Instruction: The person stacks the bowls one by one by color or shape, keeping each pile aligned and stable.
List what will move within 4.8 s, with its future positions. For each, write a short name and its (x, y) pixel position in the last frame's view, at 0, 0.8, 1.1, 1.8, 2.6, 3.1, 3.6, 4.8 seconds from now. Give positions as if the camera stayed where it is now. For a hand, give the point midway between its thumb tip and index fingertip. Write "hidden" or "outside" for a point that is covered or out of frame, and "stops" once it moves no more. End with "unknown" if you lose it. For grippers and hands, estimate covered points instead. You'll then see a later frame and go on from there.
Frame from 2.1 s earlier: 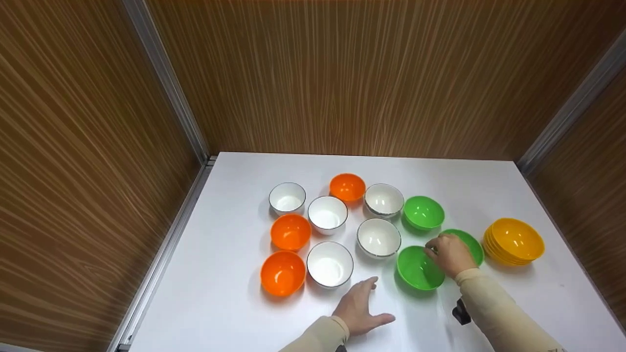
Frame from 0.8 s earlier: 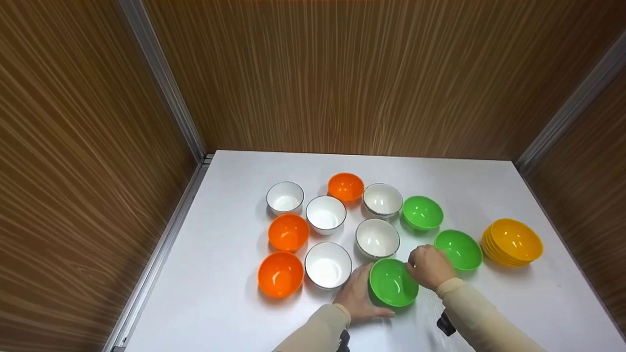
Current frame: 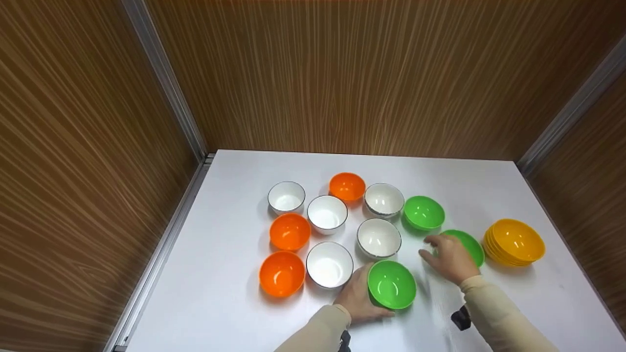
green plastic bowl: (392, 285) (392, 285) (392, 285) (392, 285) (392, 284) (392, 285) (392, 285) (389, 300)
green plastic bowl: (466, 246) (455, 249) (456, 249) (453, 249) (450, 248) (447, 242) (436, 242) (392, 269)
right hand: (427, 245) (461, 243) (463, 243) (460, 244) (455, 241) (451, 237) (438, 238) (397, 265)

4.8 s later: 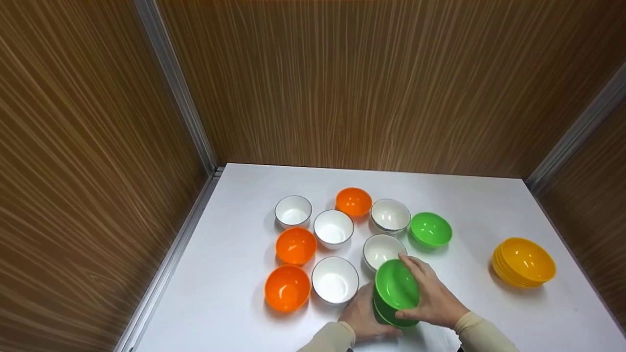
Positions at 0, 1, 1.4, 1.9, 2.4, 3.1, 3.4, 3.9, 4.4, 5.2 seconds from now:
green plastic bowl: (397, 286) (396, 297) stops
right hand: (403, 282) (402, 295) (402, 297) (403, 298) (405, 297) (434, 250) (455, 242) (453, 242) (449, 240) (444, 242)

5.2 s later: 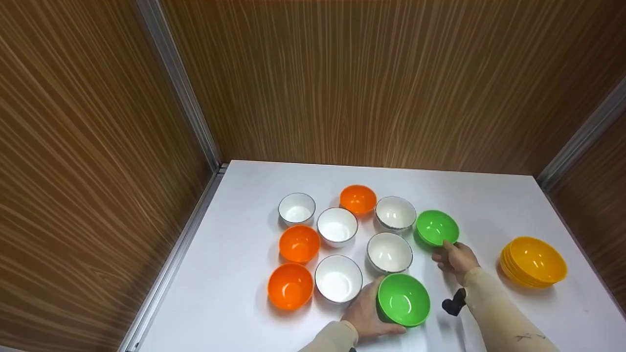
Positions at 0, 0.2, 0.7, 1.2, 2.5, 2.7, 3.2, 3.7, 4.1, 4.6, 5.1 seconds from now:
green plastic bowl: (437, 229) (439, 231) (442, 236) (434, 247) (408, 299) stops
left hand: (401, 299) (400, 298) (395, 301) (389, 314) (401, 302) (400, 301) (398, 299) (399, 298) (399, 298) (400, 298) (390, 296)
right hand: (451, 240) (453, 242) (461, 242) (453, 243) (420, 275) (418, 276) (417, 275) (417, 275) (417, 274) (417, 274) (423, 287)

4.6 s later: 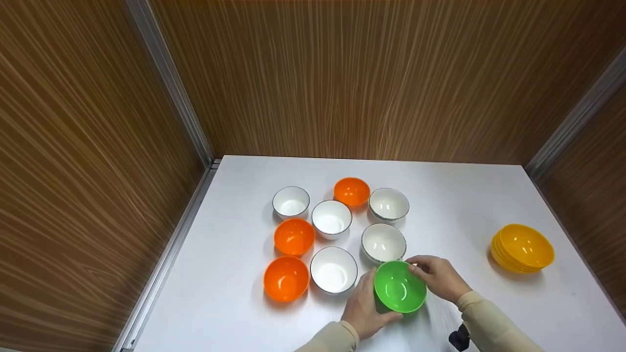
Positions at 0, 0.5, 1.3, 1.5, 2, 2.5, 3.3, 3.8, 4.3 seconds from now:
green plastic bowl: (400, 286) (399, 286) (400, 287) (403, 286) (427, 273) (446, 256) (463, 246) stops
left hand: (394, 287) (385, 285) (385, 284) (385, 285) (381, 292) (375, 294) (369, 293) (364, 293) (351, 300)
right hand: (411, 263) (417, 275) (413, 287) (418, 286) (440, 274) (459, 259) (475, 250) unknown

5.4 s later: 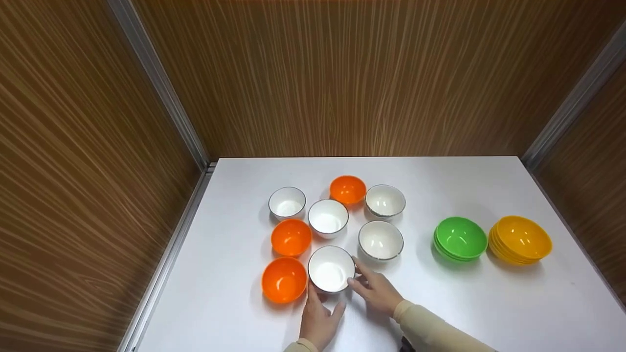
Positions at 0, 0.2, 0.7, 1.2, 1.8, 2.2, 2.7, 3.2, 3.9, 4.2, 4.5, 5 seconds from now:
white bowl with dark rim: (332, 269) (332, 269) (341, 274) (348, 280) stops
white bowl with dark rim: (328, 217) (328, 217) (328, 217) (328, 217) (328, 217) (328, 217) (328, 217) (328, 217) (327, 217) (330, 219) (334, 222) (338, 226)
left hand: (332, 287) (332, 286) (341, 289) (346, 286) stops
right hand: (356, 265) (356, 264) (366, 270) (372, 275) (377, 280) (378, 279) (372, 248) (361, 219) (347, 231) (348, 232) (352, 235) (349, 228)

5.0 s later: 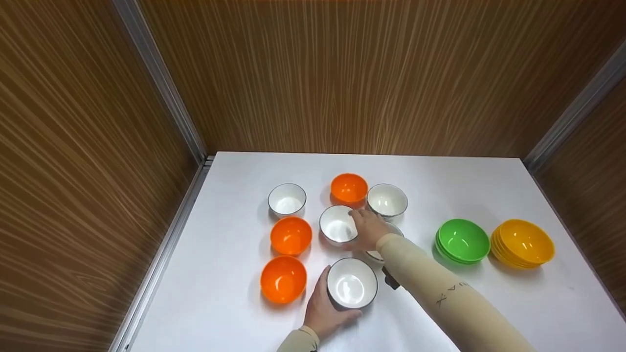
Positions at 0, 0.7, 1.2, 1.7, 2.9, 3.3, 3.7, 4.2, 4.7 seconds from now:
white bowl with dark rim: (352, 284) (352, 284) (353, 283) (352, 283) (352, 284) (352, 286) (351, 295) (350, 305) hidden
white bowl with dark rim: (339, 225) (338, 225) (339, 225) (339, 223) (359, 226) (358, 241) (353, 262) (351, 277) (351, 281)
right hand: (351, 227) (341, 224) (341, 223) (340, 218) (364, 223) (364, 241) (361, 261) (359, 277) (359, 281)

